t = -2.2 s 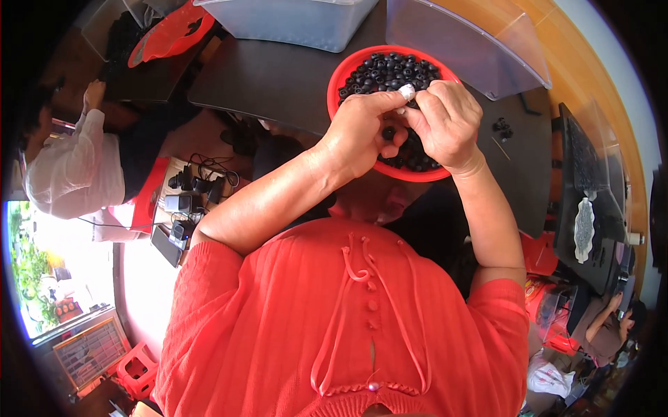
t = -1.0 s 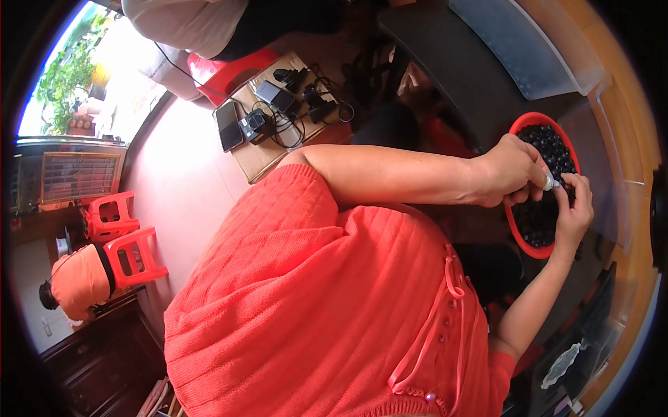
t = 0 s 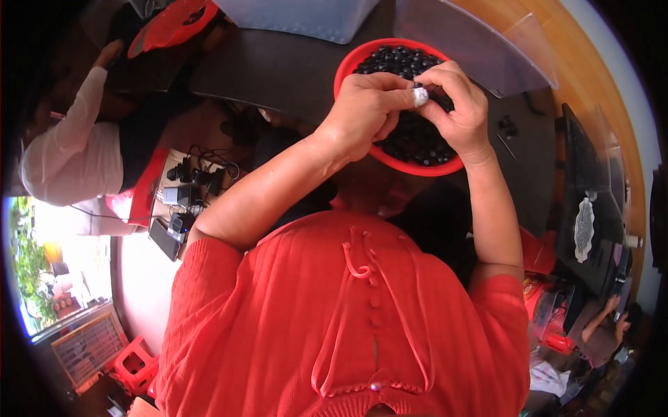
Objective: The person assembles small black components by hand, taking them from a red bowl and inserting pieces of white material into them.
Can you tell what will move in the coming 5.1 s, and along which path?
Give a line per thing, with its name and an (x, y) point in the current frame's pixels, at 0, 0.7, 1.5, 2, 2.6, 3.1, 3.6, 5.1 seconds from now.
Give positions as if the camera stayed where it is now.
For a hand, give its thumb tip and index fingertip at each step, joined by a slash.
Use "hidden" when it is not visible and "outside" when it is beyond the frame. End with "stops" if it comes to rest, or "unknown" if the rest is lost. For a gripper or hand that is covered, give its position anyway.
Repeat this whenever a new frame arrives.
handful of small black components: hidden (375, 115) (353, 121) (382, 119) (385, 116) (385, 114) (389, 109) (372, 106)
left hand: (421, 89)/(421, 96) (408, 87)/(412, 96) (389, 88)/(393, 94) (415, 91)/(413, 102) (412, 89)/(418, 106) (412, 91)/(418, 107) (412, 90)/(418, 98) (384, 70)/(405, 89)
right hand: (411, 99)/(421, 79) (414, 103)/(426, 84) (433, 108)/(433, 92) (434, 102)/(428, 88) (441, 101)/(432, 86) (443, 100)/(432, 87) (437, 101)/(436, 78) (429, 67)/(430, 52)

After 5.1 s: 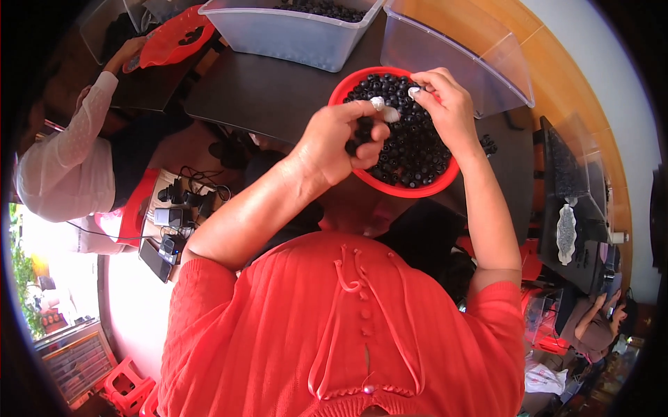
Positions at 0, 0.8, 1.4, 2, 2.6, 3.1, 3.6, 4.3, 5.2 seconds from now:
small black cap: hidden hidden hidden hidden hidden (417, 114) (411, 118) (402, 105) (371, 79)
left hand: (372, 99)/(391, 117) (377, 89)/(374, 80) (369, 136)/(370, 130) (373, 147)/(375, 141) (373, 146)/(374, 140) (407, 110)/(407, 113) (402, 115)/(399, 122) (390, 98)/(399, 111) (359, 74)/(363, 76)
right hand: (413, 93)/(414, 79) (413, 120)/(412, 115) (413, 120)/(409, 112) (411, 122)/(407, 111) (409, 120)/(413, 111) (410, 120)/(417, 109) (396, 121)/(404, 108) (406, 108)/(403, 101) (385, 81)/(375, 77)

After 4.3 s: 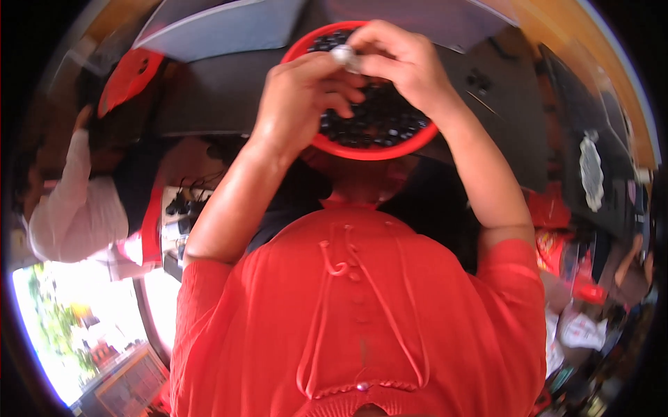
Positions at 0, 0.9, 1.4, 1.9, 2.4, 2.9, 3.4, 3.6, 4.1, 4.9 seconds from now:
small black cap: (353, 57) (313, 41) (300, 47) (309, 42) (313, 43) (319, 43) (304, 67) (298, 78) (282, 109) hidden
left hand: (335, 55)/(353, 66) (298, 41)/(309, 41) (280, 43)/(302, 46) (288, 39)/(310, 45) (297, 38)/(316, 45) (306, 38)/(322, 47) (302, 45)/(323, 52) (290, 44)/(318, 53) (270, 71)/(298, 74) (329, 90)/(334, 90)
right hand: (358, 60)/(352, 53) (323, 39)/(314, 38) (300, 68)/(312, 47) (307, 59)/(319, 47) (313, 56)/(324, 46) (319, 59)/(338, 49) (327, 56)/(346, 44) (318, 62)/(337, 42) (414, 32)/(417, 26) (401, 84)/(388, 68)

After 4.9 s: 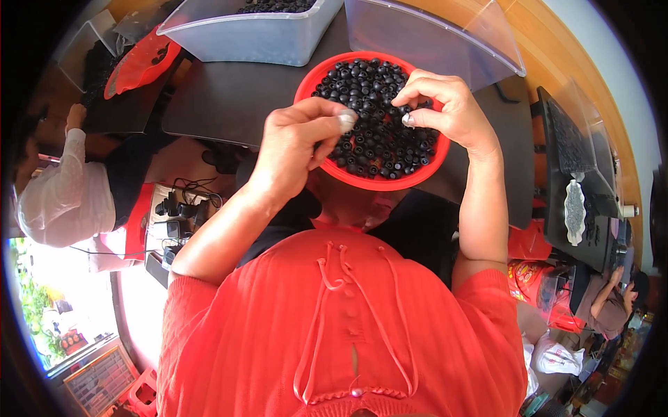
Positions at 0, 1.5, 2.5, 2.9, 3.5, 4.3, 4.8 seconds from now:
handful of small black components: hidden (355, 131) (328, 128) (339, 130) (339, 133) (359, 131) (357, 131)
left hand: (346, 118)/(349, 118) (362, 93)/(374, 103) (331, 99)/(350, 98) (344, 98)/(364, 102) (346, 101)/(364, 106) (375, 103)/(384, 107) (368, 100)/(381, 109)
right hand: (410, 121)/(401, 104) (372, 106)/(388, 94) (427, 127)/(419, 112) (437, 127)/(422, 111) (414, 120)/(404, 109) (384, 110)/(385, 96) (374, 111)/(384, 93)

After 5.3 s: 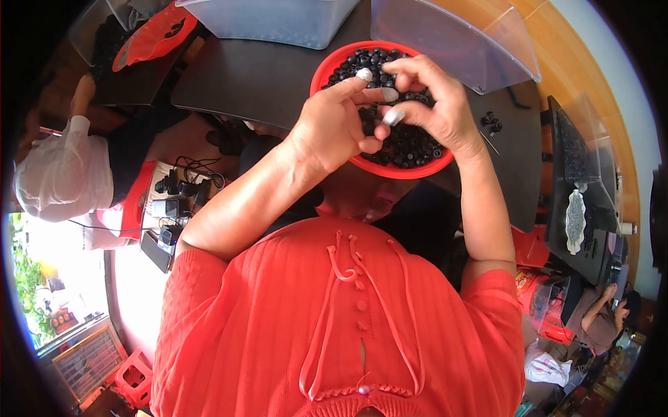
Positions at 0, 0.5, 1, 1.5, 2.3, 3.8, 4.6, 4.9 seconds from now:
handful of small black components: (367, 118) (336, 118) (342, 112) (347, 115) (348, 111) (342, 113) (347, 103) (336, 110)
small black cap: hidden hidden (401, 69) (390, 85) (385, 88) (379, 80) hidden hidden
left hand: (364, 80)/(393, 97) (350, 86)/(368, 88) (364, 81)/(374, 88) (374, 84)/(377, 90) (370, 84)/(377, 89) (372, 81)/(375, 89) (353, 71)/(378, 82) (345, 79)/(366, 85)
right hand: (392, 98)/(400, 77) (406, 79)/(400, 68) (403, 80)/(404, 66) (398, 92)/(386, 76) (394, 93)/(383, 77) (376, 93)/(382, 77) (418, 77)/(418, 63) (447, 103)/(434, 87)

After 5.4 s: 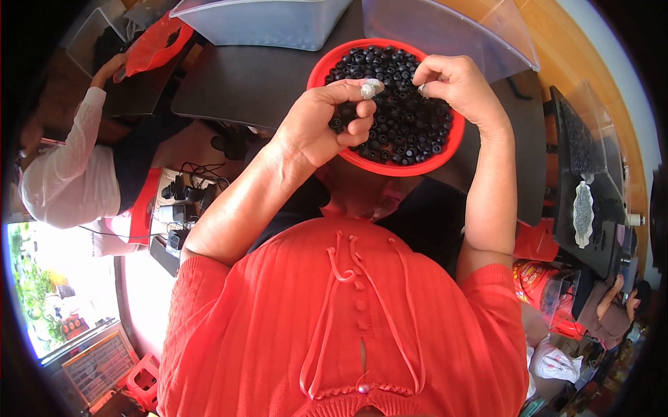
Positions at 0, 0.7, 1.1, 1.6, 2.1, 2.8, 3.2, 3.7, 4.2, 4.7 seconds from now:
handful of small black components: (343, 116) (339, 116) (339, 117) (351, 122) (357, 118) (352, 112) (352, 113) (355, 118) hidden hidden
small black cap: hidden hidden hidden (412, 91) (392, 86) (388, 80) (389, 80) (380, 89) hidden hidden
left hand: (363, 87)/(377, 88) (363, 86)/(377, 89) (363, 87)/(379, 89) (377, 92)/(389, 99) (377, 82)/(380, 100) (373, 79)/(381, 89) (369, 75)/(376, 90) (360, 71)/(375, 95) outside (379, 84)/(376, 70)
right hand: (427, 92)/(420, 86) (419, 109)/(407, 95) (418, 115)/(409, 102) (418, 100)/(415, 90) (409, 91)/(406, 85) (393, 93)/(394, 77) (377, 90)/(389, 75) (371, 96)/(380, 76) (417, 110)/(409, 94) (410, 131)/(412, 116)

